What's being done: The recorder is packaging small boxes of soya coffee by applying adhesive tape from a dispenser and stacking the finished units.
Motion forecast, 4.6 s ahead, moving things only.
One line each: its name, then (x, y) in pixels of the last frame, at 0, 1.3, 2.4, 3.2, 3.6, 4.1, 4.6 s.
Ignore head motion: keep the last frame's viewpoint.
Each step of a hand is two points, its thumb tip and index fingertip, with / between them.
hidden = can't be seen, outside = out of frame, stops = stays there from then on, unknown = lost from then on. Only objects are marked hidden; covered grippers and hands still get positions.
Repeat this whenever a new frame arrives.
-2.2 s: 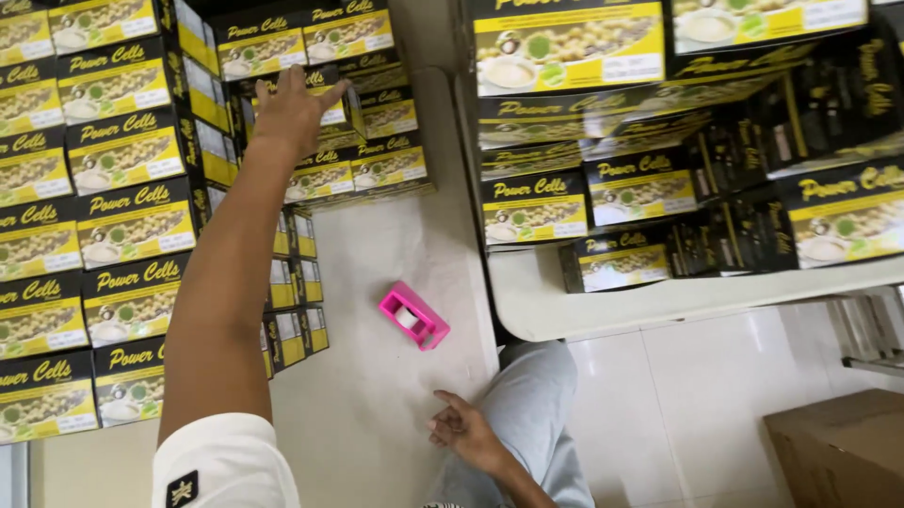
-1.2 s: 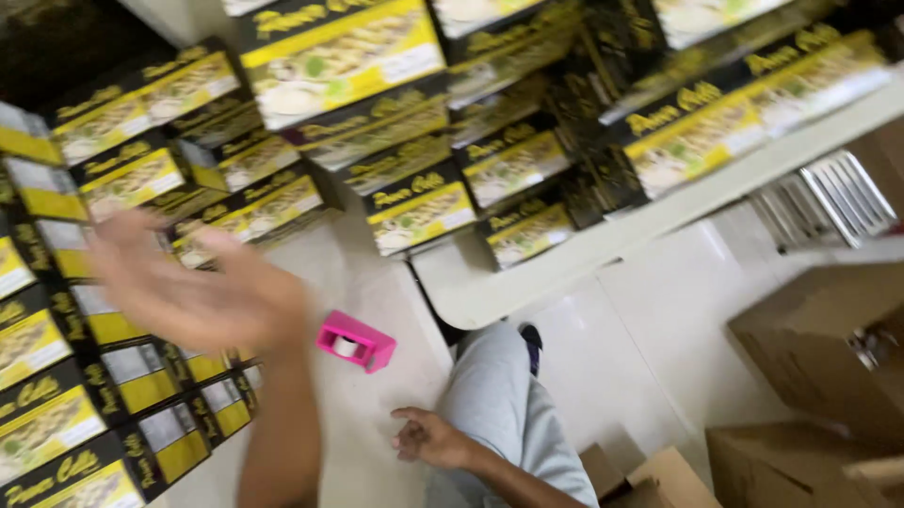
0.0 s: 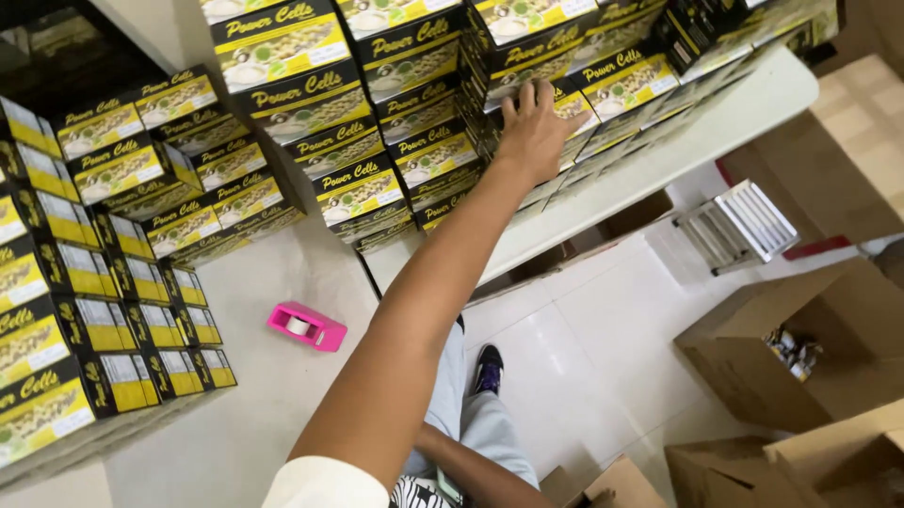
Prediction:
black and yellow coffee box: (554, 120) (408, 311) (351, 425) (351, 425) (331, 406) (320, 415) (327, 410)
left hand: (540, 151)/(591, 109) (402, 363)/(386, 306) (322, 298)/(327, 287) (306, 351)/(295, 325) (349, 435)/(327, 401) (330, 437)/(290, 425) (330, 439)/(320, 418)
right hand: (361, 440)/(348, 401) (382, 384)/(367, 373) (347, 309)/(359, 311) (403, 322)/(407, 325) (359, 376)/(362, 379) (338, 432)/(345, 433) (339, 425)/(348, 430)

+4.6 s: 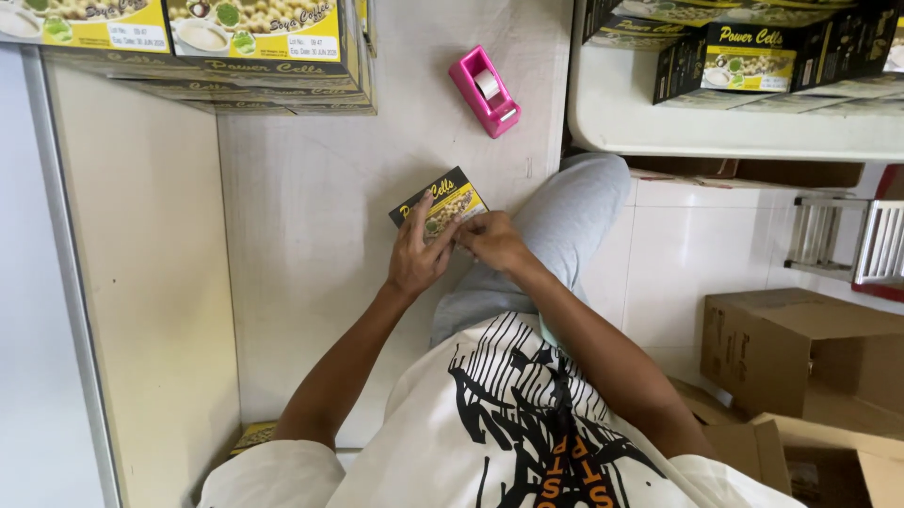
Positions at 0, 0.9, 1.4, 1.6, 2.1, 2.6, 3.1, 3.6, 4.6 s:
black and yellow coffee box: (439, 209) (438, 208) (446, 198) (445, 189) outside outside outside outside hidden
black and yellow coffee box: outside outside outside outside outside outside outside outside (484, 250)
left hand: (448, 239)/(459, 216) (448, 236)/(451, 211) (452, 228)/(435, 168) (448, 217)/(433, 153) outside outside outside (693, 37)/outside (500, 240)/(491, 168)
right hand: (457, 231)/(459, 240) (457, 241)/(470, 227) (467, 223)/(482, 211) (470, 224)/(485, 208) (469, 219)/(471, 203) (477, 215)/(470, 210) (475, 216)/(469, 210) (483, 211)/(478, 208) (518, 122)/(519, 130)

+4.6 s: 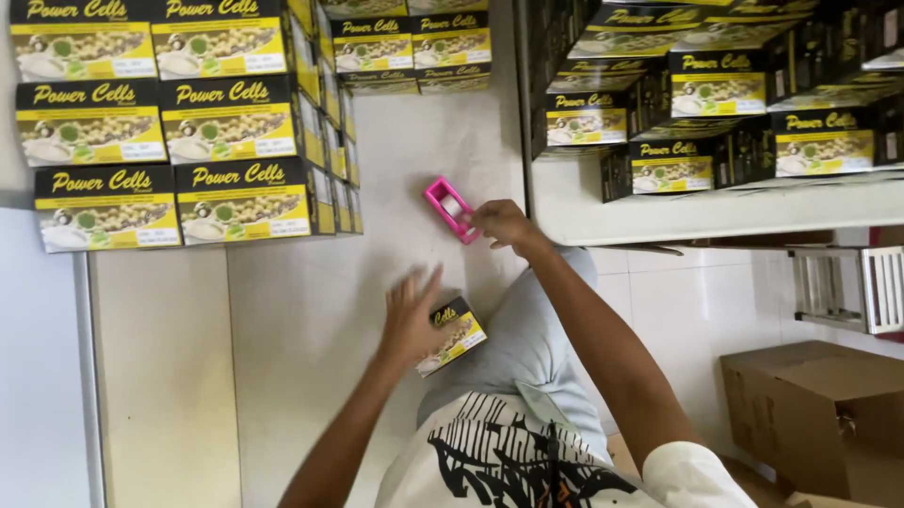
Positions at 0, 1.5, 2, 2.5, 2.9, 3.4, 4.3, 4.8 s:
black and yellow coffee box: (444, 334) (437, 327) (440, 295) (441, 290) (442, 288) (445, 290) (444, 178) (378, 15)
left hand: (460, 322)/(439, 261) (438, 283)/(443, 257) (454, 319)/(454, 289) (453, 315)/(453, 289) (454, 315)/(460, 295) (452, 319)/(456, 294) (446, 226)/(425, 137) (374, 44)/outside
right hand: (465, 215)/(470, 220) (510, 257)/(510, 258) (473, 304)/(484, 265) (457, 318)/(476, 269) (456, 315)/(476, 264) (459, 317)/(476, 265) (478, 297)/(486, 266) (492, 289)/(491, 269)

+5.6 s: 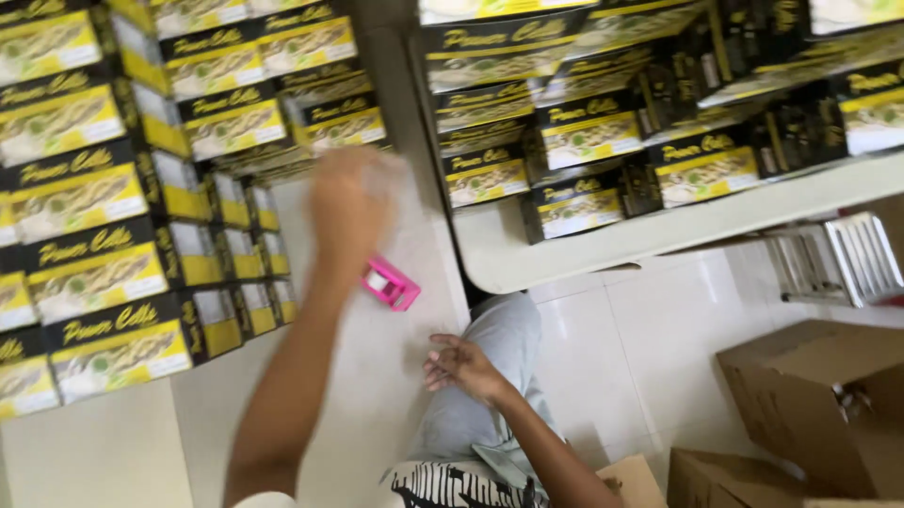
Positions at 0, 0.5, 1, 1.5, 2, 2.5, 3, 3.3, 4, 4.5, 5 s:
black and yellow coffee box: (589, 133) (591, 133) (591, 127) (452, 298) (390, 392) (389, 401) (389, 401) (384, 395) (379, 364) stops
left hand: (382, 180)/(376, 159) (597, 183)/(609, 118) (581, 159)/(624, 113) (450, 341)/(447, 278) (403, 421)/(377, 363) (371, 266)/(382, 250) (361, 269)/(375, 241) (366, 381)/(362, 355) (376, 402)/(356, 380) (376, 404)/(377, 385) (379, 409)/(366, 384)
right hand: (433, 351)/(428, 335) (441, 346)/(433, 335) (444, 336)/(435, 326) (463, 304)/(471, 274) (397, 276)/(408, 278) (408, 284)/(419, 286) (436, 284)/(445, 288) (441, 324)/(446, 329) (383, 404)/(390, 407) (379, 402)/(386, 406) (383, 402)/(393, 395)

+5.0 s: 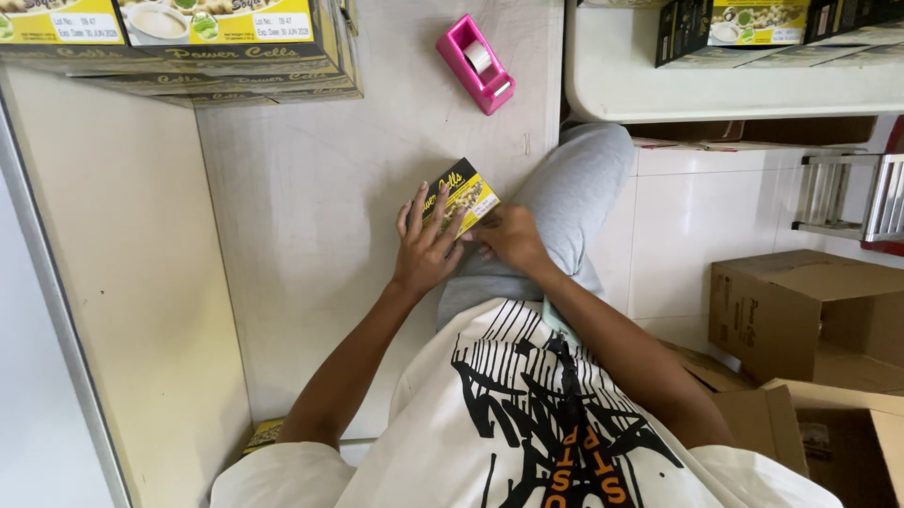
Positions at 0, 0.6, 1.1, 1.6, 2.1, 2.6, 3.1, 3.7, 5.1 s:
black and yellow coffee box: (456, 200) (432, 187) outside outside outside stops
black and yellow coffee box: (757, 18) (757, 18) (757, 18) (757, 18) (757, 18) (710, 60) (670, 104) (462, 220) (453, 224)
left hand: (461, 240)/(462, 206) (446, 221)/(411, 161) outside outside (774, 59)/(795, 0) (723, 101)/(753, 37) (672, 136)/(715, 61) (490, 241)/(492, 198) (469, 61)/(493, 29)
right hand: (466, 233)/(473, 230) (500, 209)/(509, 209) (524, 212)/(519, 210) (529, 208)/(520, 205) (520, 207)/(511, 206) (533, 205)/(522, 200) (573, 209)/(560, 207) (528, 100)/(527, 99) (519, 113)/(522, 124)

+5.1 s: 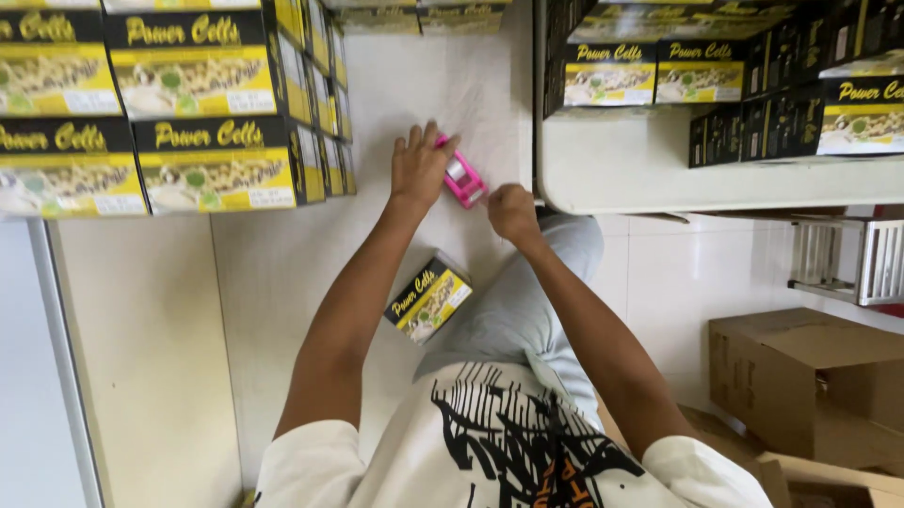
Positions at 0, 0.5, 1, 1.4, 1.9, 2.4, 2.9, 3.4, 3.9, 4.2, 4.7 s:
black and yellow coffee box: (428, 299) (428, 284) (431, 274) (434, 274) (436, 274) (423, 253) (426, 67) outside outside outside hidden
left hand: (434, 161)/(455, 134) (448, 321)/(439, 286) (436, 310)/(431, 286) (437, 309)/(438, 287) (436, 315)/(424, 285) (434, 298)/(400, 236) (424, 100)/(483, 27) (410, 14)/outside outside outside unknown
right hand: (487, 198)/(492, 206) (478, 270)/(482, 274) (446, 308)/(451, 310) (444, 307)/(449, 307) (444, 306)/(453, 301) (464, 290)/(478, 285) (467, 288)/(474, 282) (466, 273)/(470, 269) (472, 270)/(471, 269) (477, 274)/(475, 277) (477, 268)/(473, 269)

